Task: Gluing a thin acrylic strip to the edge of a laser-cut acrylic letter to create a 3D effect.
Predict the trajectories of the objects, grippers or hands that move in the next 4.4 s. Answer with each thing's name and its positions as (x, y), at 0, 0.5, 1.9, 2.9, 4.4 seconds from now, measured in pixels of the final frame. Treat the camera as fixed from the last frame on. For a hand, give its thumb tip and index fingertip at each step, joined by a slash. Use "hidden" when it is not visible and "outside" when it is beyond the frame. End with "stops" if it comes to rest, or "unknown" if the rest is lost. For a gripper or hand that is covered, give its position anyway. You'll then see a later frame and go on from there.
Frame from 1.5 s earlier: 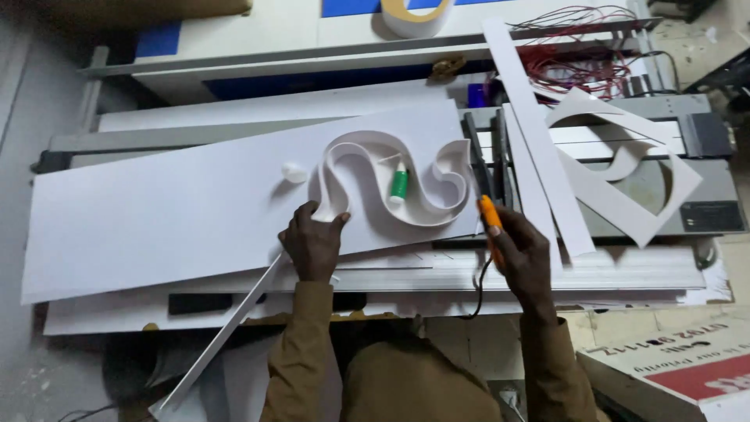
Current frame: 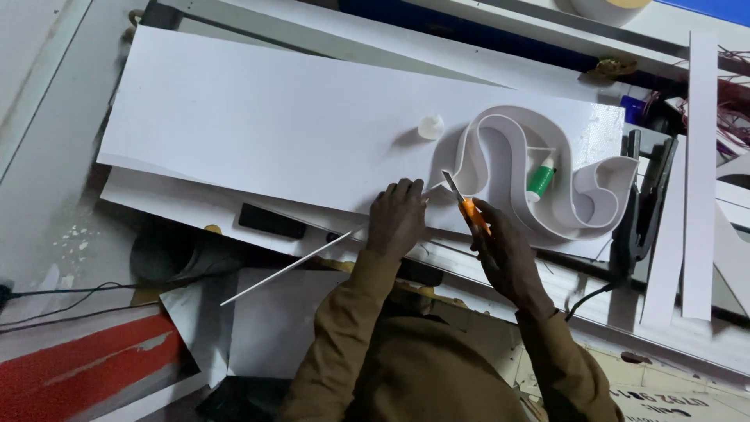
orange utility knife: (469, 211) (460, 208) (457, 203) (454, 200) (475, 241)
thin white acrylic strip: (322, 249) (327, 270) (335, 275) (335, 276) (283, 291)
left hand: (426, 207)/(421, 191) (427, 200)/(426, 198) (425, 202)/(425, 200) (427, 196)/(427, 197) (409, 174)/(408, 160)
right hand: (476, 227)/(476, 201) (461, 230)/(466, 199) (460, 220)/(453, 197) (458, 222)/(450, 199) (471, 254)/(480, 223)

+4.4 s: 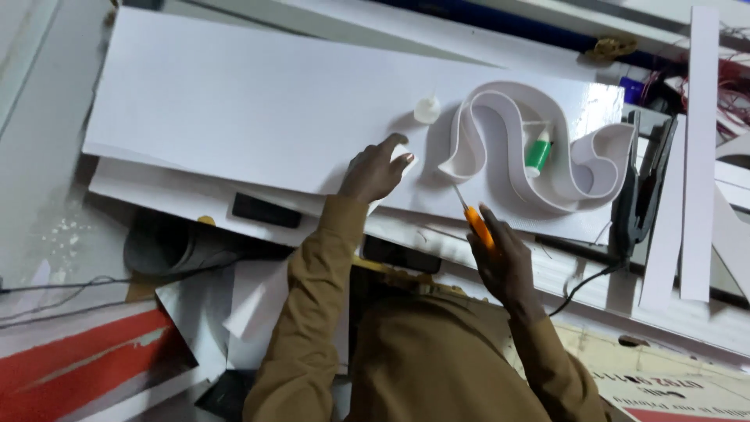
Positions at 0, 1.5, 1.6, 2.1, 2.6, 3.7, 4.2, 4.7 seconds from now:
yellow-faced acrylic letter S: (539, 147) (562, 156) (562, 155) (561, 159) (573, 148) (581, 146) (619, 36) (597, 74)
orange utility knife: (476, 223) (609, 200) (605, 182) (586, 160) (654, 248) (612, 275) (630, 243) (600, 218)
green-labelled glue bottle: (538, 155) (538, 155) (538, 155) (570, 180) (610, 212) (575, 245) (583, 209) (604, 191)
thin white acrylic strip: (281, 281) (285, 177) stops
left hand: (405, 158)/(405, 144) (462, 196)/(468, 194) (469, 200)/(468, 191) (481, 203)/(468, 188) (481, 179)/(464, 182) (510, 224)/(506, 192) (475, 173)/(468, 133) (454, 150)/(465, 131)
right hand: (471, 237)/(480, 206) (585, 200)/(605, 189) (579, 188)/(601, 175) (571, 172)/(591, 152) (624, 227)/(640, 211) (585, 262)/(588, 248) (592, 232)/(604, 200) (587, 203)/(592, 185)

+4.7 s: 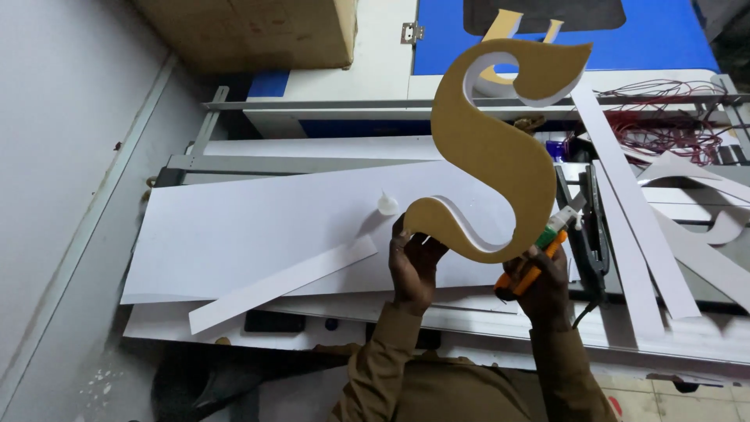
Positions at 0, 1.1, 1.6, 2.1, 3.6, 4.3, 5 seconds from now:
yellow-faced acrylic letter S: (492, 152) (479, 159) (470, 162) (465, 159) (474, 170) stops
orange utility knife: (541, 258) (554, 228) (544, 234) (541, 223) stops
green-labelled glue bottle: (548, 234) (539, 215) (527, 225) (516, 218) stops
left hand: (406, 230)/(412, 214) (456, 215)/(439, 190) (432, 229)/(420, 203) (425, 228)/(415, 204) (425, 228)/(415, 212) (428, 234)/(419, 224) (422, 229)/(418, 220)
right hand: (528, 248)/(529, 232) (526, 224)/(535, 217) (529, 234)/(547, 219) (431, 220)/(420, 201) (436, 228)/(424, 193) (430, 232)/(425, 202) (430, 224)/(421, 198)

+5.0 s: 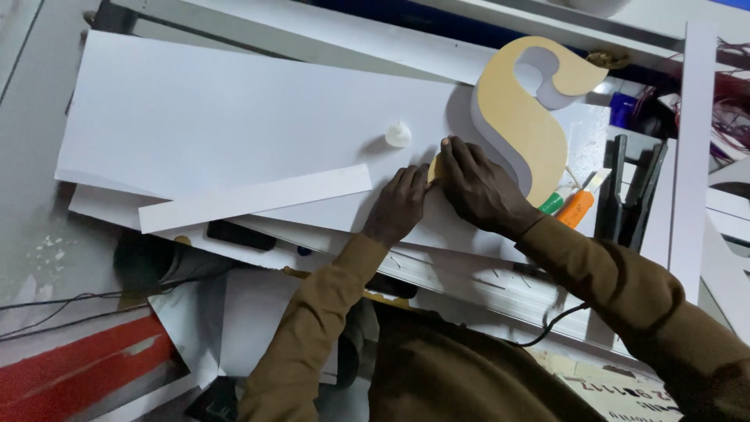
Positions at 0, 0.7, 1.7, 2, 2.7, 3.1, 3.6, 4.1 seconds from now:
yellow-faced acrylic letter S: (521, 123) (514, 120) (524, 124) (497, 141) (497, 151) (487, 160) (478, 157) (477, 161)
left hand: (430, 181)/(428, 168) (427, 181)/(427, 174) (425, 176)/(427, 161) (419, 180)/(395, 138) (444, 212)/(439, 157) (430, 231)/(426, 172) (421, 240)/(408, 190) (415, 240)/(404, 189)
right hand: (443, 180)/(441, 145) (433, 180)/(429, 160) (453, 183)/(443, 136) (436, 199)/(442, 129) (454, 211)/(439, 150) (445, 229)/(422, 173) (430, 240)/(409, 189) (433, 243)/(408, 190)

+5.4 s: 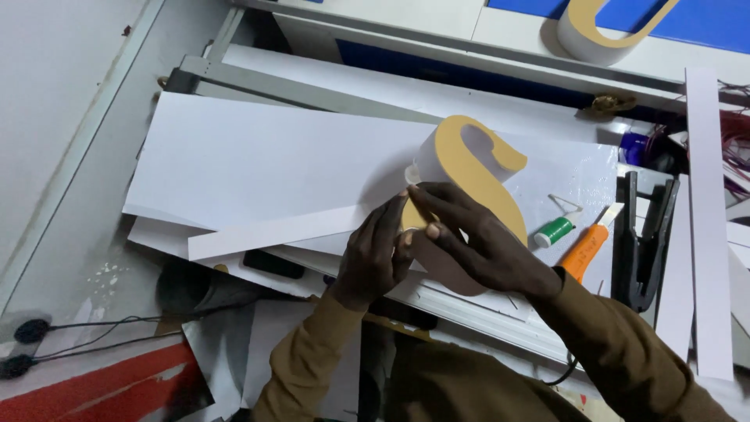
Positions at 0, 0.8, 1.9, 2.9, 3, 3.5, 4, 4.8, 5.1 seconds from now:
yellow-faced acrylic letter S: (475, 188) (475, 184) (505, 180) (636, 76) (636, 85) (626, 86) outside outside outside
left hand: (408, 237)/(408, 193) (404, 240)/(402, 204) (419, 228)/(415, 195) (554, 144)/(554, 104) (545, 144)/(545, 107) (540, 138)/(541, 105) (589, 38)/(576, 32) (580, 95)/(586, 88) (520, 196)/(522, 189)
right hand: (431, 223)/(405, 189) (405, 240)/(401, 200) (430, 236)/(448, 209) (576, 153)/(613, 101) (635, 131)/(728, 92) (633, 137)/(686, 111) (685, 40)/(707, 41) (604, 84)/(607, 70) (621, 196)/(621, 178)

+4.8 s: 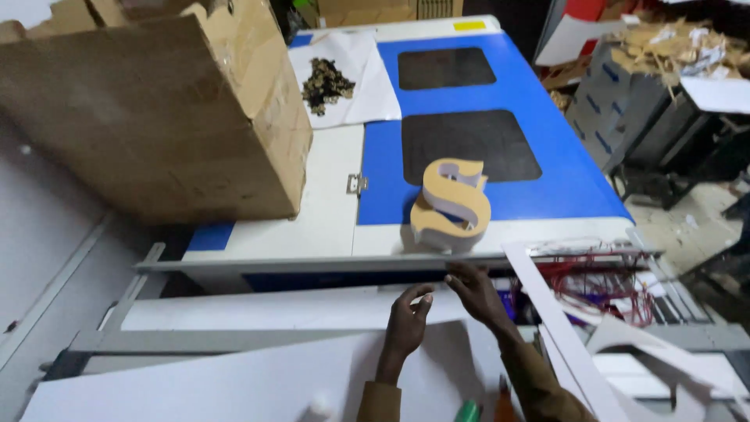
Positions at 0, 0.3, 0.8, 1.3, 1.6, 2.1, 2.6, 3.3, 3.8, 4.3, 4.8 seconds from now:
thin white acrylic strip: outside outside outside outside outside outside outside outside outside outside (475, 343)
small translucent white bottle: (319, 410) (319, 410) (319, 410) (319, 410) (319, 410) (319, 410) (319, 410) (319, 410) (319, 410) (353, 418) outside
flat white acrylic letter E: (668, 381) (668, 381) (668, 381) (693, 417) outside (641, 421) outside outside outside stops
left hand: (429, 293)/(433, 285) (413, 401)/(415, 388) outside outside outside outside outside outside outside outside outside
right hand: (445, 277)/(445, 265) (490, 376)/(486, 356) outside outside outside outside outside outside outside outside/(357, 400) outside

